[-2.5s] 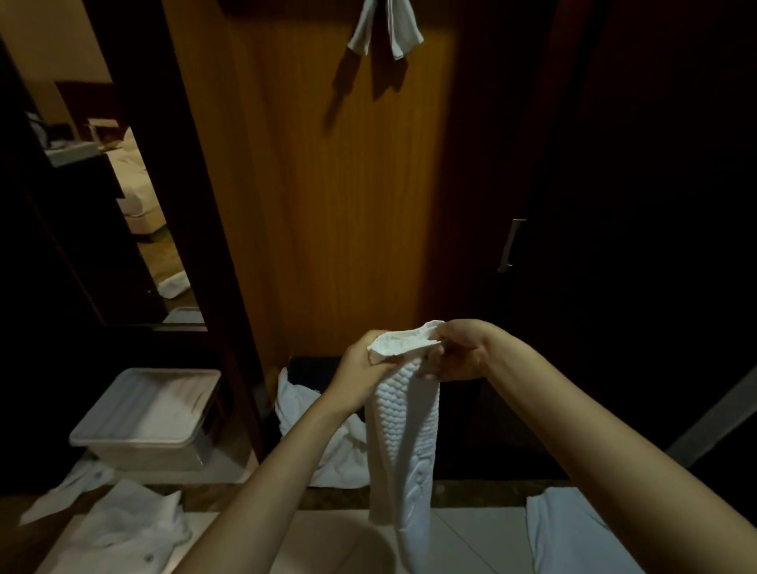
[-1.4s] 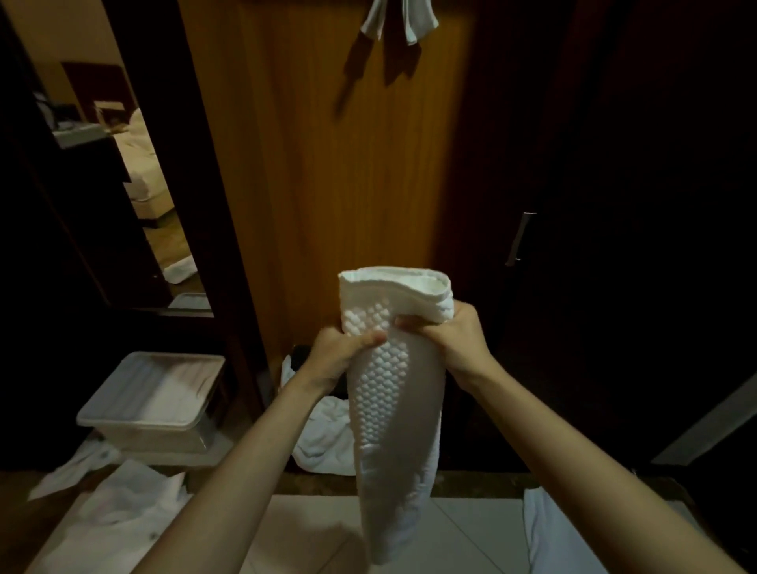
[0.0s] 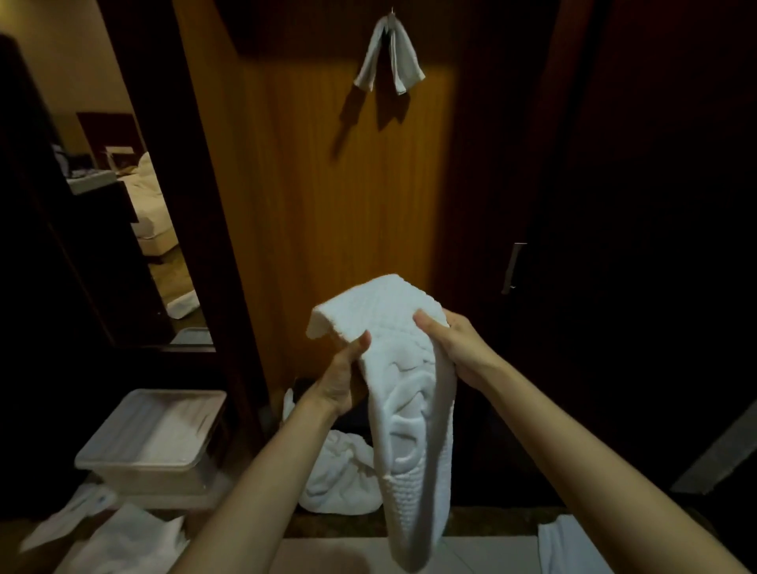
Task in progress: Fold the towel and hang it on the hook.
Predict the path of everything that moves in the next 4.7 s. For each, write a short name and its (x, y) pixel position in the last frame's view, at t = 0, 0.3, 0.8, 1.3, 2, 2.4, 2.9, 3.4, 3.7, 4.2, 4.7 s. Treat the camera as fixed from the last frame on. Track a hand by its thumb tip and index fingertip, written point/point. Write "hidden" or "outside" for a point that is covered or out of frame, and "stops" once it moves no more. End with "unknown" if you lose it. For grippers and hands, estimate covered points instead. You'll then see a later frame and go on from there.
white textured towel: (408, 385) (405, 375) (337, 356) (329, 340) (318, 328) (321, 324) (376, 338) (395, 343) (379, 339) (391, 364) (402, 355)
left hand: (379, 326)/(396, 321) (401, 320)/(411, 332) (392, 304)/(381, 328) (400, 301)/(383, 317) (375, 291)/(368, 307) (371, 301)/(367, 312) (359, 303)/(356, 337) (355, 303)/(341, 333) (335, 302)/(326, 331) (366, 341)/(371, 352) (336, 353)/(355, 347)
right hand: (411, 312)/(404, 314) (429, 328)/(437, 313) (374, 423)/(386, 405) (383, 406)/(379, 391) (363, 402)/(376, 394) (394, 395)/(390, 402) (393, 427)/(393, 409) (409, 426)/(437, 414) (443, 424)/(442, 423) (450, 416)/(434, 414) (450, 353)/(425, 348)

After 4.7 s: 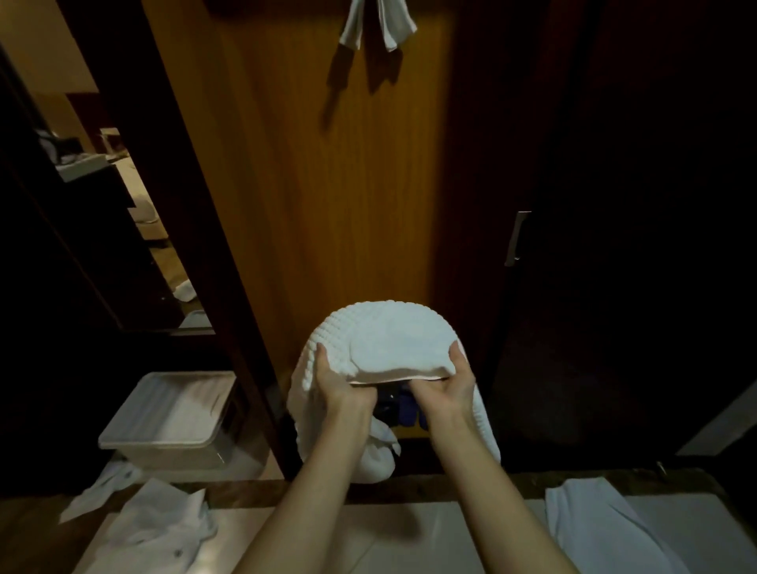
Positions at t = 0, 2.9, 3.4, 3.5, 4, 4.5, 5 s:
white textured towel: (393, 341) hidden hidden hidden (367, 38) (367, 38) hidden

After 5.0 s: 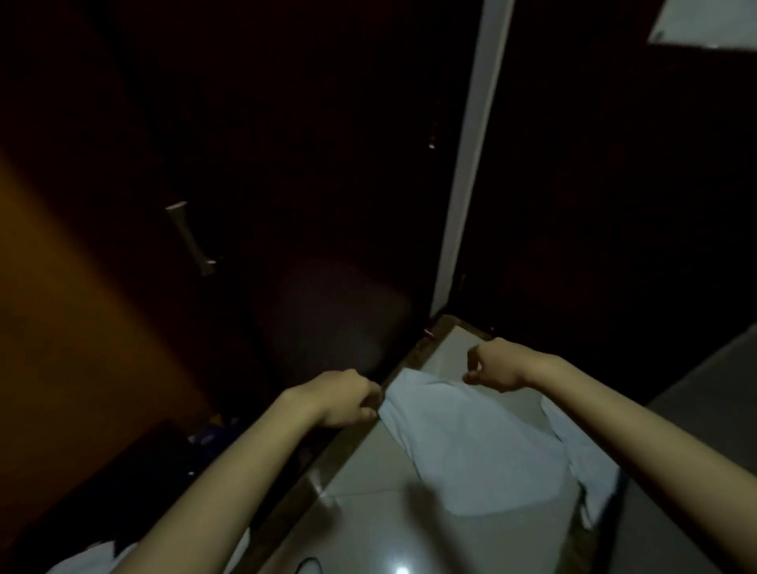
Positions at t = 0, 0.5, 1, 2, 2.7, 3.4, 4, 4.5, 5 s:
white textured towel: (475, 444) (475, 444) (475, 444) (471, 437) (505, 396) (483, 358) (338, 367) (218, 438) (28, 550)
left hand: (377, 410)/(382, 400) (461, 432)/(466, 429) (463, 425)/(466, 414) (478, 455)/(486, 431) (501, 367)/(501, 369) (449, 260)/(452, 263) (221, 339)/(205, 340) unknown
right hand: (462, 374)/(475, 379) (556, 474)/(557, 466) (550, 461)/(553, 459) (509, 472)/(509, 470) (510, 369)/(508, 371) (516, 344)/(520, 349) (392, 282)/(388, 282) unknown

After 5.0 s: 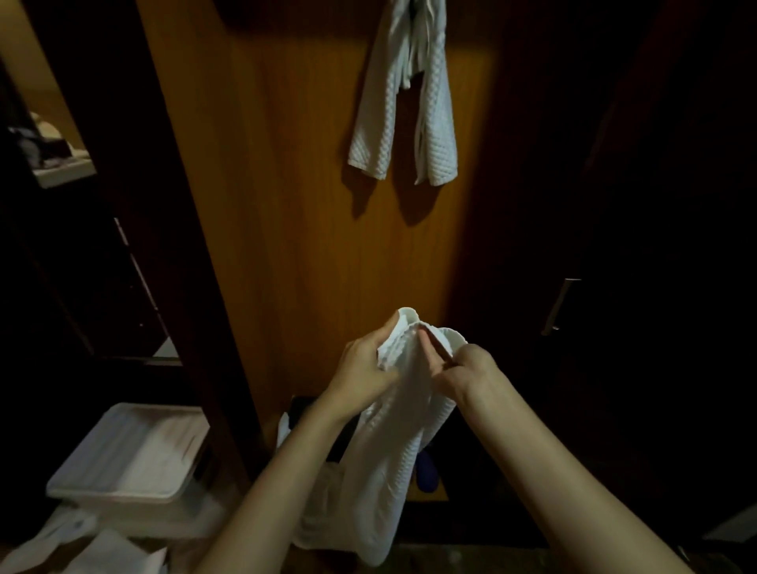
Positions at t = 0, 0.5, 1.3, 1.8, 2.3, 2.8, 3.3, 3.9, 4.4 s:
white textured towel: (393, 432) (402, 427) (388, 427) (400, 431) (403, 433) (396, 440) (405, 444) (424, 438) (398, 430)
left hand: (403, 367)/(396, 311) (389, 330)/(408, 304) (399, 326)/(409, 291) (405, 341)/(405, 324) (409, 341)/(406, 328) (403, 339)/(402, 341) (387, 333)/(396, 334) (405, 316)/(420, 327) (392, 333)/(403, 321)
right hand: (439, 336)/(434, 329) (451, 370)/(469, 336) (405, 321)/(416, 314) (415, 327)/(423, 328) (409, 348)/(424, 339) (402, 365)/(411, 357) (392, 354)/(404, 344) (412, 335)/(423, 343) (417, 354)/(420, 356)

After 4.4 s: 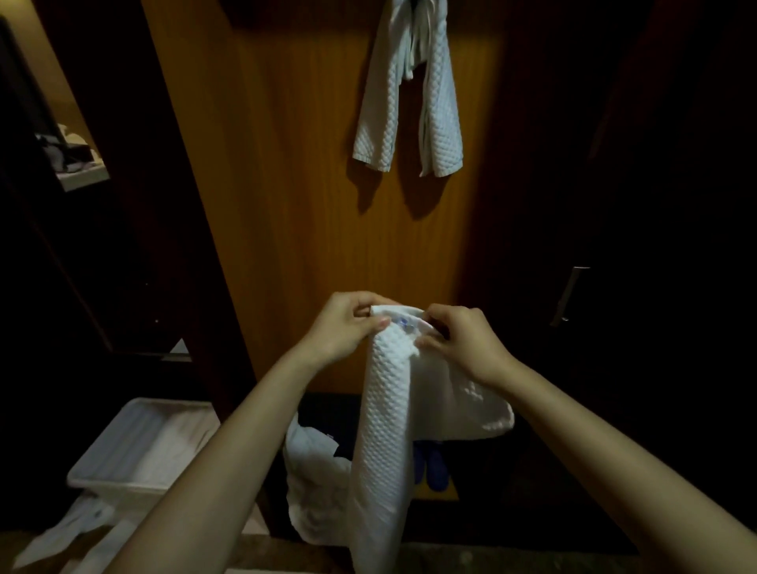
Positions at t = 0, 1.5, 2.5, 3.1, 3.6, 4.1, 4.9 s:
white textured towel: (400, 420) (398, 406) (402, 413) (396, 424) (392, 414) (397, 383) (404, 338)
left hand: (389, 317)/(400, 305) (376, 297)/(375, 280) (383, 302)/(393, 295) (390, 334)/(396, 292) (376, 324)/(386, 287) (387, 344)/(378, 318) (421, 274)/(408, 273)
right hand: (415, 339)/(417, 340) (433, 288)/(446, 293) (390, 312)/(407, 319) (432, 359)/(436, 326) (422, 359)/(438, 333) (396, 275)/(410, 216) (434, 288)/(470, 255)

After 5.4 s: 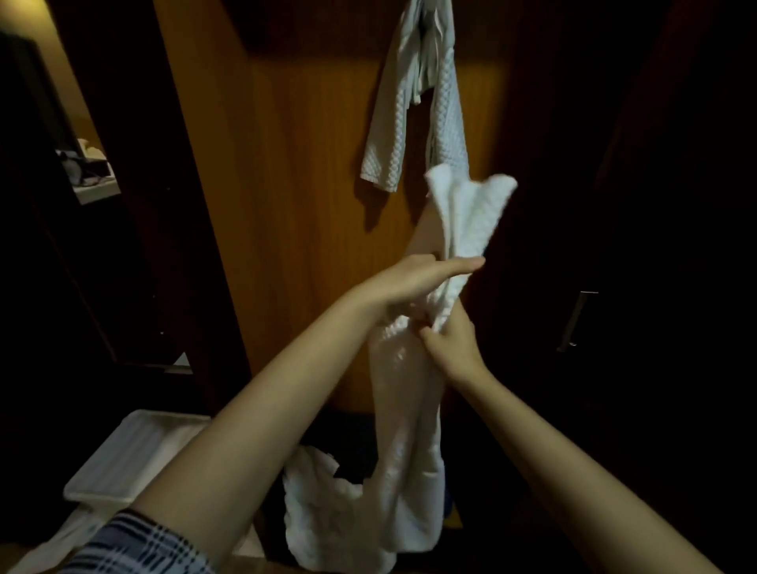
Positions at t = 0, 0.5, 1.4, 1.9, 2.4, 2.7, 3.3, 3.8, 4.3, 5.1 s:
white textured towel: (414, 367) (409, 387) (385, 342) (382, 347) (386, 362) (378, 350) (409, 395) (384, 286) (402, 314) (438, 101)
left hand: (481, 263)/(462, 279) (403, 343)/(417, 325) (344, 251)/(374, 245) (334, 238)/(368, 234) (325, 243)/(368, 244) (304, 245)/(358, 245) (354, 332)/(360, 306) (396, 310)/(386, 307) (367, 314)/(369, 287) (335, 77)/(349, 92)
right hand: (416, 318)/(424, 279) (429, 279)/(419, 266) (426, 333)/(415, 338) (403, 358)/(407, 353) (413, 351)/(412, 332) (390, 373)/(382, 337) (385, 312)/(401, 322) (437, 373)/(372, 391) (462, 324)/(446, 320) (538, 64)/(525, 79)

